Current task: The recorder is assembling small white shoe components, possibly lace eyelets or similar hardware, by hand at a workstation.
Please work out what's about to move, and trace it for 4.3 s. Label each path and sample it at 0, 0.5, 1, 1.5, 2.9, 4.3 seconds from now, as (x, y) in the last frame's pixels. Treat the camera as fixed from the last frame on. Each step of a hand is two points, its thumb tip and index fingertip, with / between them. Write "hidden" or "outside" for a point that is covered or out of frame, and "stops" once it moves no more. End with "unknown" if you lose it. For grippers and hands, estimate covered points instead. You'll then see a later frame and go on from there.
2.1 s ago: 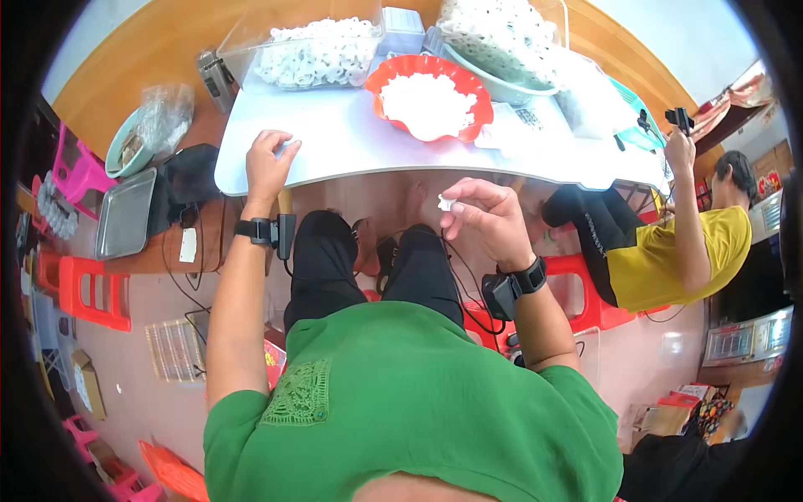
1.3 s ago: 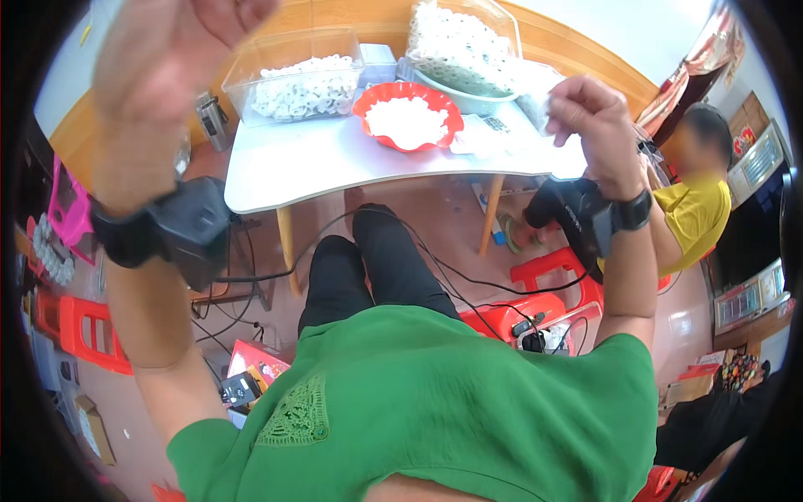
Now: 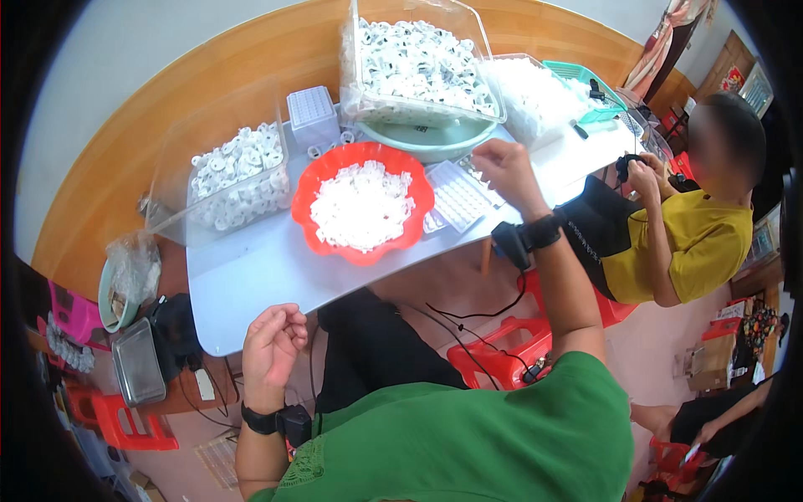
round white plastic housing: hidden hidden hidden hidden (476, 60) (362, 318)
left hand: (279, 312)/(292, 309) (286, 291)/(299, 287) (277, 295)/(289, 292) (276, 299)/(288, 296) (290, 286)/(302, 279) (349, 306)/(364, 293)
right hand: (476, 162)/(477, 160) (493, 92)/(486, 90) (490, 91)/(486, 88) (483, 95)/(483, 91) (484, 62)/(473, 61) (370, 311)/(363, 299)

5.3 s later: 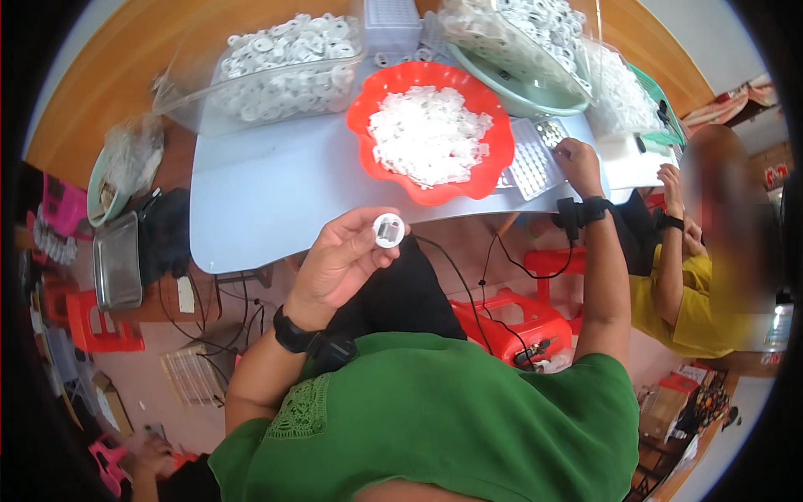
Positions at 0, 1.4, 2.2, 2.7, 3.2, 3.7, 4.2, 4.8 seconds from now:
round white plastic housing: (389, 231) (395, 253) (369, 234) (374, 232) (391, 248) (378, 265) (383, 262) (384, 252)
left hand: (369, 229)/(391, 211) (386, 259)/(401, 234) (355, 234)/(374, 217) (358, 230)/(378, 216) (377, 252)/(394, 231) (370, 273)/(382, 249) (378, 266)/(390, 248) (380, 258)/(391, 240)
right hand: (557, 155)/(558, 153) (409, 258)/(418, 257) (555, 158)/(553, 155) (563, 150)/(565, 151) (414, 257)/(416, 249) (397, 271)/(398, 267) (399, 265)/(406, 265) (398, 255)/(402, 252)

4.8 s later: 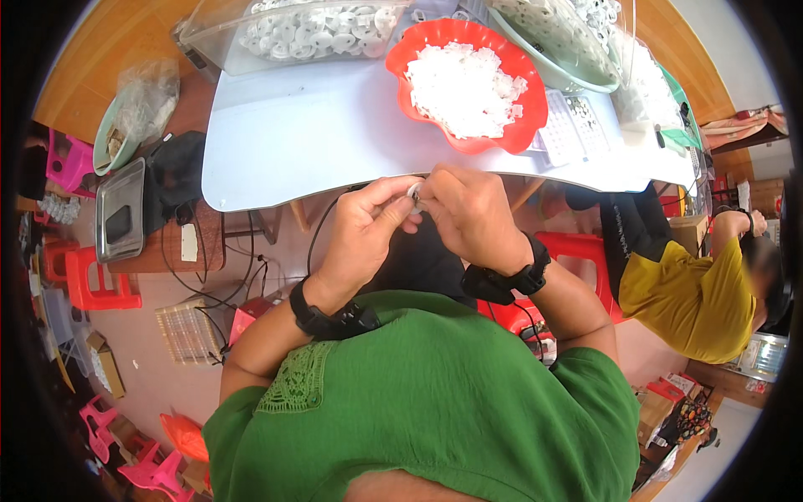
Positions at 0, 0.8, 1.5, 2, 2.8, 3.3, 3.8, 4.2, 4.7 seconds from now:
round white plastic housing: (415, 196) (408, 192) (408, 195) (409, 191) (403, 187) (407, 194) (408, 200) (413, 194) (392, 163)
left hand: (410, 201)/(423, 185) (404, 196)/(415, 180) (397, 191)/(410, 180) (398, 193)/(412, 179) (401, 196)/(406, 173) (416, 207)/(418, 183) (420, 212)/(420, 192) (403, 196)/(412, 180) (377, 164)/(397, 145)
right hand: (429, 200)/(435, 196) (422, 199)/(426, 194) (419, 194)/(423, 192) (416, 194)/(421, 188) (419, 195)/(422, 185) (421, 208)/(427, 201) (425, 209)/(429, 204) (438, 191)/(442, 184) (481, 100)/(477, 94)

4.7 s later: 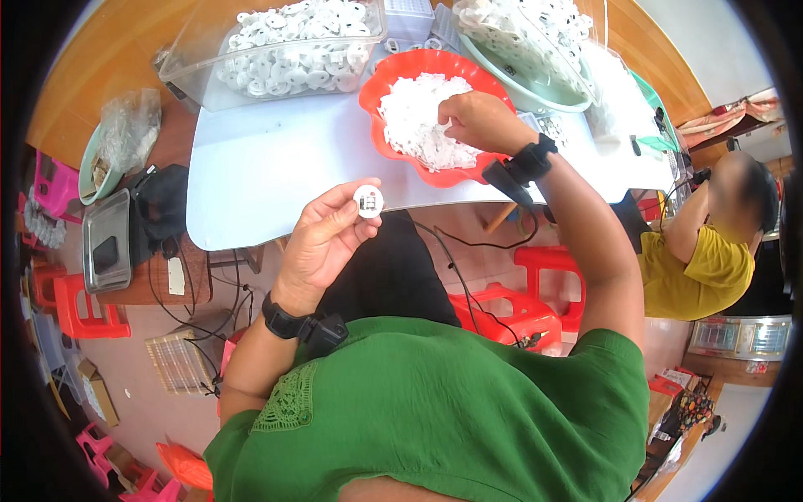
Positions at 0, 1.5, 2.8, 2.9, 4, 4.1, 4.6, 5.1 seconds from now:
round white plastic housing: (368, 201) (382, 224) (378, 218) (378, 219) (371, 227) (373, 228) (379, 222) (376, 221)
small white plastic cover: hidden (407, 208) (399, 214) (394, 216) (374, 231) (375, 233) (382, 227) (378, 227)
left hand: (353, 203)/(372, 182) (372, 232)/(387, 201) (358, 224)/(380, 198) (359, 224)/(379, 199) (358, 232)/(375, 204) (360, 234)/(376, 206) (372, 227)/(386, 203) (368, 226)/(383, 202)
right hand: (454, 129)/(450, 123) (393, 224)/(401, 207) (408, 208)/(403, 201) (403, 210)/(399, 203) (386, 224)/(386, 217) (388, 225)/(385, 219) stops

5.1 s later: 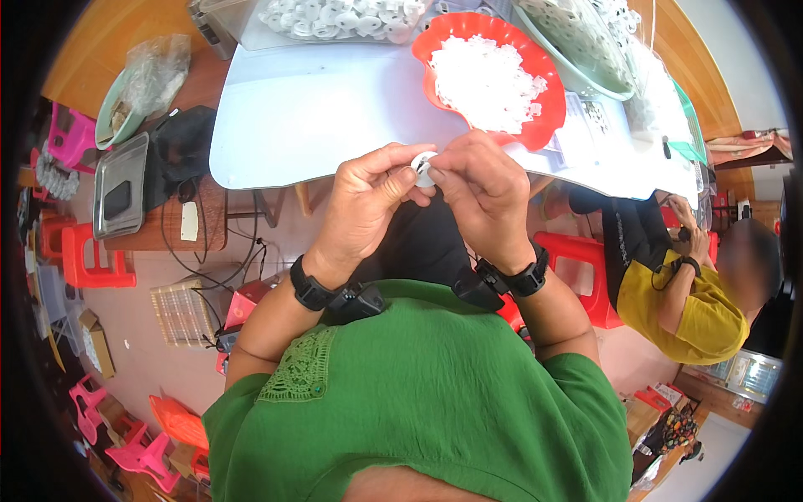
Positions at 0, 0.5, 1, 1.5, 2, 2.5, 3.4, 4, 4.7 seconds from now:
round white plastic housing: (424, 168) (426, 171) (422, 181) (395, 76) hidden hidden hidden hidden hidden
round white plastic housing: hidden hidden hidden hidden hidden (623, 48) (458, 179) (430, 177) (427, 175)
left hand: (415, 172)/(432, 150) (414, 168)/(430, 146) (413, 171)/(427, 159) (387, 72)/(401, 63) (372, 10)/(404, 22) (425, 118)/(437, 97) (443, 164)/(453, 161) (427, 168)/(433, 164) (424, 167)/(437, 159)
right hand: (441, 174)/(441, 168) (429, 173)/(442, 167) (427, 180)/(432, 174) (508, 123)/(509, 112) (589, 6)/outside (635, 56)/(625, 44) (472, 180)/(470, 156) (606, 133)/(607, 133) (595, 148)/(595, 143)

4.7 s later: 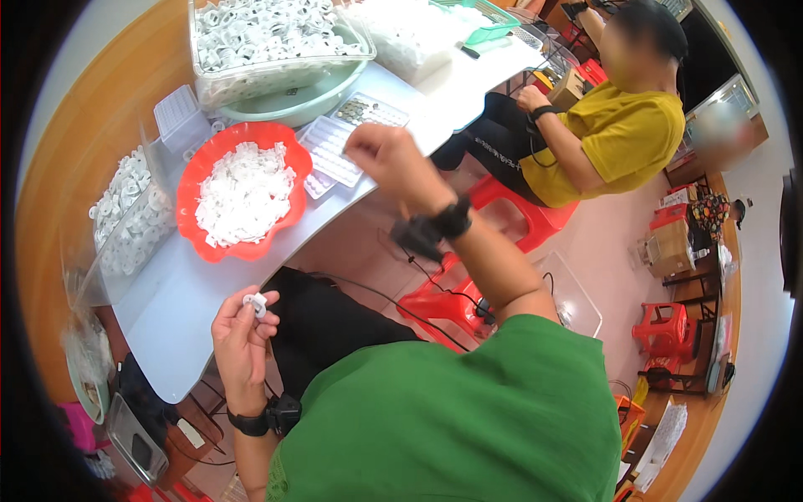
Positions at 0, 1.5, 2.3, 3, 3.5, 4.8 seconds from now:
round white plastic housing: (255, 305) (294, 367) (302, 362) (302, 316) (283, 276) (358, 303)
left hand: (247, 303)/(253, 287) (278, 374)/(288, 351) (289, 363)/(300, 345) (286, 316)/(302, 300) (261, 272)/(282, 260) (333, 307)/(350, 286)
right hand: (353, 154)/(351, 149) (310, 361)/(308, 364) (321, 358)/(317, 357) (351, 207)/(355, 204) (386, 101)/(377, 100) (378, 288)/(381, 286)

